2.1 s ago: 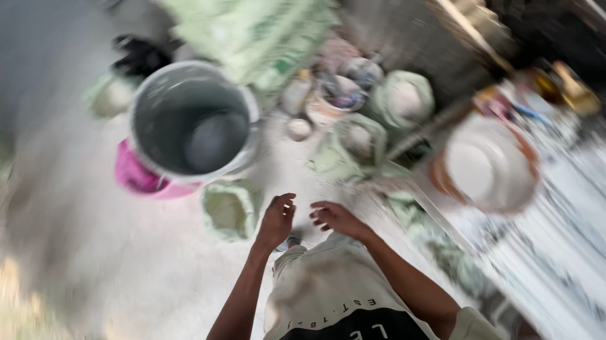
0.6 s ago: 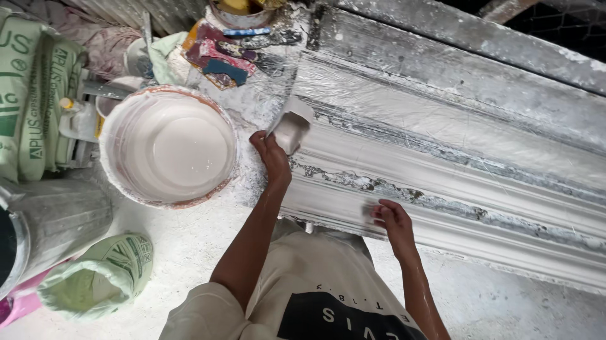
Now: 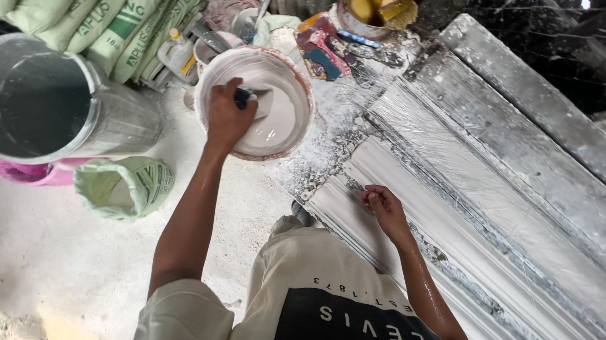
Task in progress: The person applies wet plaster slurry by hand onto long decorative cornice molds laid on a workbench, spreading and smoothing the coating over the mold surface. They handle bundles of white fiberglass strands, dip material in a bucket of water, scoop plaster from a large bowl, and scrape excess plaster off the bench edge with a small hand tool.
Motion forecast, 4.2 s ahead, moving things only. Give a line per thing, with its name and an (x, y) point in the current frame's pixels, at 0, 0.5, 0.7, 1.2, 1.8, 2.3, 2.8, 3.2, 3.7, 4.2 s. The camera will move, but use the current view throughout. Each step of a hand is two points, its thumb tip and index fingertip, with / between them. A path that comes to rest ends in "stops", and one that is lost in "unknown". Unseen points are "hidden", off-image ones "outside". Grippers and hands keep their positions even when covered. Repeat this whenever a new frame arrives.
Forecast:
small plastic scoop: (257, 100) (264, 127) (274, 124) (267, 86) (396, 91) (387, 96) (421, 123) (513, 193) outside outside
left hand: (253, 102)/(241, 79) (259, 135)/(257, 111) (262, 125)/(258, 118) (248, 101)/(251, 84) (375, 91)/(379, 79) (377, 88)/(380, 79) (415, 116)/(420, 101) (506, 191)/(514, 174) outside outside
right hand: (372, 194)/(365, 189) (364, 201)/(358, 196) (366, 203)/(360, 198) (401, 208)/(396, 202) (482, 234)/(493, 231) (479, 236)/(486, 232) (479, 239)/(488, 233) outside outside outside

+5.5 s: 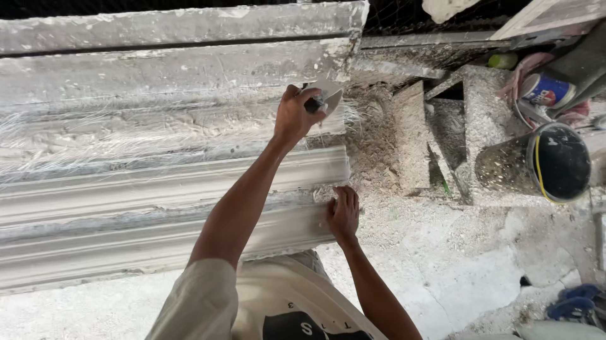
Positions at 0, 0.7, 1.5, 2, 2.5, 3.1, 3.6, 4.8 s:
small plastic scoop: (324, 97) (176, 105) outside outside outside outside outside hidden
left hand: (322, 113)/(317, 90) (193, 122)/(170, 105) outside outside outside outside outside outside
right hand: (334, 199)/(335, 188) (335, 195)/(333, 184) outside outside outside outside outside outside

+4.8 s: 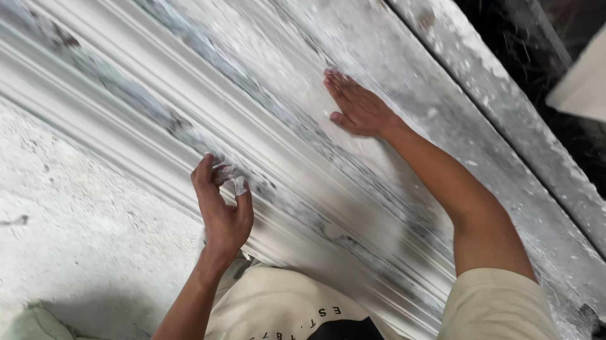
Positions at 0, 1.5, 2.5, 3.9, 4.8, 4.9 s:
left hand: (242, 183)/(207, 155) outside outside outside outside/(300, 339) (306, 326)/(277, 325)
right hand: (329, 114)/(328, 78) (557, 315)/(555, 294) (551, 315)/(560, 301) (495, 282)/(507, 266) (381, 174)/(388, 144) (365, 157)/(372, 125)

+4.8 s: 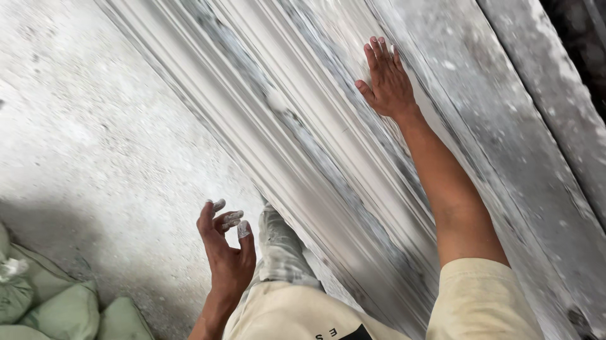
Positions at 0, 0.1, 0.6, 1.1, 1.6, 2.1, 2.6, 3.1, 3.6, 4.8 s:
left hand: (246, 226)/(210, 203) (224, 199)/(186, 174) (108, 11)/outside outside outside outside outside outside outside outside
right hand: (356, 83)/(367, 46) (340, 57)/(352, 17) outside outside outside outside outside outside outside outside

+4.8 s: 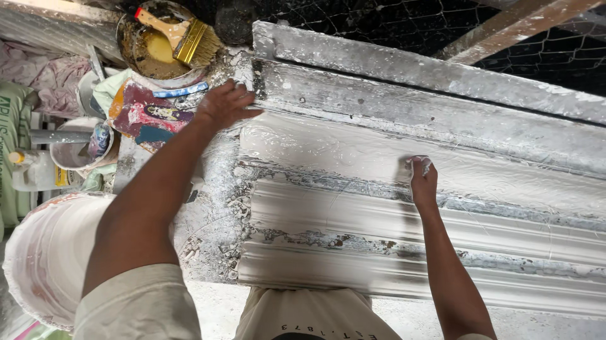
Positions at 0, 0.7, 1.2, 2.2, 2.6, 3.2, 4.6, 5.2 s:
left hand: (232, 108)/(263, 111) (379, 136)/(384, 130) (263, 114)/(283, 109) (429, 141)/(446, 131) (528, 166)/(541, 161) outside outside outside
right hand: (417, 157)/(409, 161) (410, 166)/(408, 163) (367, 163)/(378, 144) (466, 183)/(475, 166) (598, 228)/outside outside outside outside

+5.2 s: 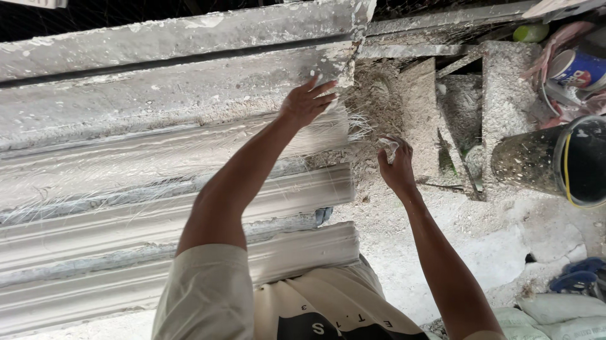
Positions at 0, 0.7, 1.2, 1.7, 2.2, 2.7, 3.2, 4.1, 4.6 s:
tuft of white fiberglass strands: (358, 125) (358, 125) (358, 125) (358, 125) (358, 125) (358, 125) (368, 127) (385, 130) (326, 129)
left hand: (312, 109)/(337, 102) (339, 116)/(361, 120) (259, 143)/(255, 116) (215, 137)/(215, 119) (231, 153)/(218, 130) (230, 173)/(223, 164) (267, 174)/(259, 156) (349, 125)/(351, 113) (309, 128)/(303, 125)
right hand: (380, 151)/(382, 136) (379, 106)/(376, 112) (291, 124)/(289, 126) (285, 127)/(282, 118) (246, 140)/(243, 119) (254, 138)/(265, 112) (348, 119)/(361, 100) (383, 120)/(375, 125) (331, 130)/(320, 109)

